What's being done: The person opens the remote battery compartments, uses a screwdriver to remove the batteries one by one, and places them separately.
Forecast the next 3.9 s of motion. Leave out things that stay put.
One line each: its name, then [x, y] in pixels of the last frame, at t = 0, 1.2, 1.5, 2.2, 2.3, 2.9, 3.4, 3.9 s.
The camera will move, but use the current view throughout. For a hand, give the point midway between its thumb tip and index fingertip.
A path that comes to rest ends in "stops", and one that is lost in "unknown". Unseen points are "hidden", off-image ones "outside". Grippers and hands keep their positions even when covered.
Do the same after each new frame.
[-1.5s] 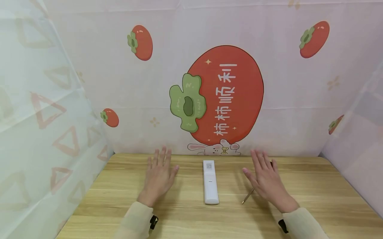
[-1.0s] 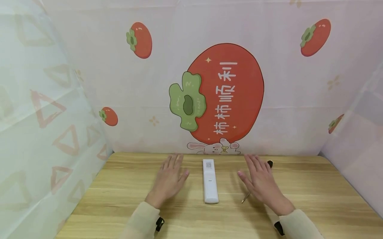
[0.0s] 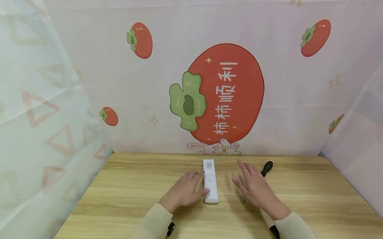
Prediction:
left hand: [203, 182] [206, 189] stops
right hand: [233, 170] [215, 183] [209, 187] [206, 193] stops

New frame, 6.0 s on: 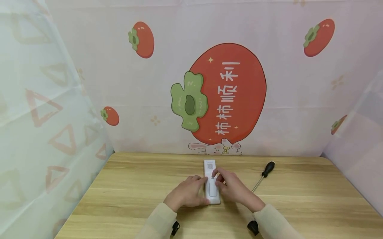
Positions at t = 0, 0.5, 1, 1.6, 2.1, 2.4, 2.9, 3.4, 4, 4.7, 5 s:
white battery cover: [213, 187] [219, 180] [228, 176] [229, 179] stops
right hand: [212, 181] [218, 175] [227, 172] [229, 174] [229, 176] [232, 175] [240, 170] [254, 164] [264, 162] [267, 165] [268, 167]

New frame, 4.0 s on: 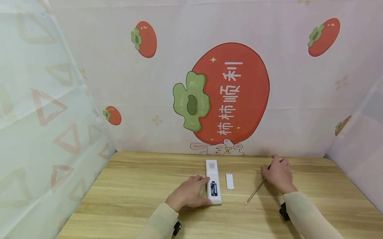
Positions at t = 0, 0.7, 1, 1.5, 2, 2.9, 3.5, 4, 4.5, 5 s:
black and yellow screwdriver: [265, 178] [265, 178] [265, 177] [266, 178] [263, 174] [257, 166] [251, 164] [247, 163] [242, 161] [238, 163]
right hand: [267, 162] [269, 166] [270, 168] [272, 168] unknown

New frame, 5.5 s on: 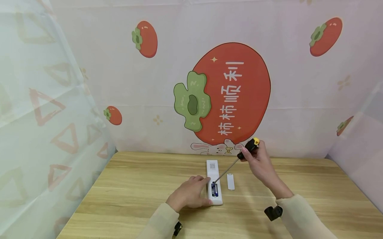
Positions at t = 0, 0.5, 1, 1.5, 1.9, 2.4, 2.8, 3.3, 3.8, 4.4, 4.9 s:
black and yellow screwdriver: [238, 159] [236, 160] [234, 161] [228, 163] [225, 164] [219, 170] [220, 165] [219, 157] [215, 157] stops
right hand: [243, 147] [242, 146] [239, 148] [228, 152] [222, 158] [213, 167] [214, 159] [215, 147] [210, 148] [208, 145] [207, 144]

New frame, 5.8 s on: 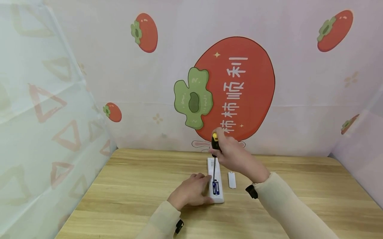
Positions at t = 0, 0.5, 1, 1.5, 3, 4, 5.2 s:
black and yellow screwdriver: [215, 155] [218, 158] [223, 154] [225, 155] [223, 161] [224, 164] [227, 165]
blue battery: [214, 188] [214, 187] [214, 187] [214, 188] [216, 186] [230, 187] [230, 187]
right hand: [208, 145] [212, 146] [219, 141] [223, 143] [219, 150] [219, 152] [222, 153]

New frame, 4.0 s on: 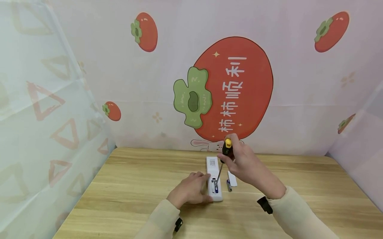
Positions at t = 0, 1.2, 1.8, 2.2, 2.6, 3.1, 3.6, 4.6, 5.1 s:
black and yellow screwdriver: [223, 162] [226, 163] [224, 165] [226, 164] [227, 164] [229, 162] [228, 163] [224, 170] [225, 170]
right hand: [218, 151] [221, 152] [219, 155] [222, 154] [223, 155] [226, 153] [225, 153] [219, 162] [220, 163]

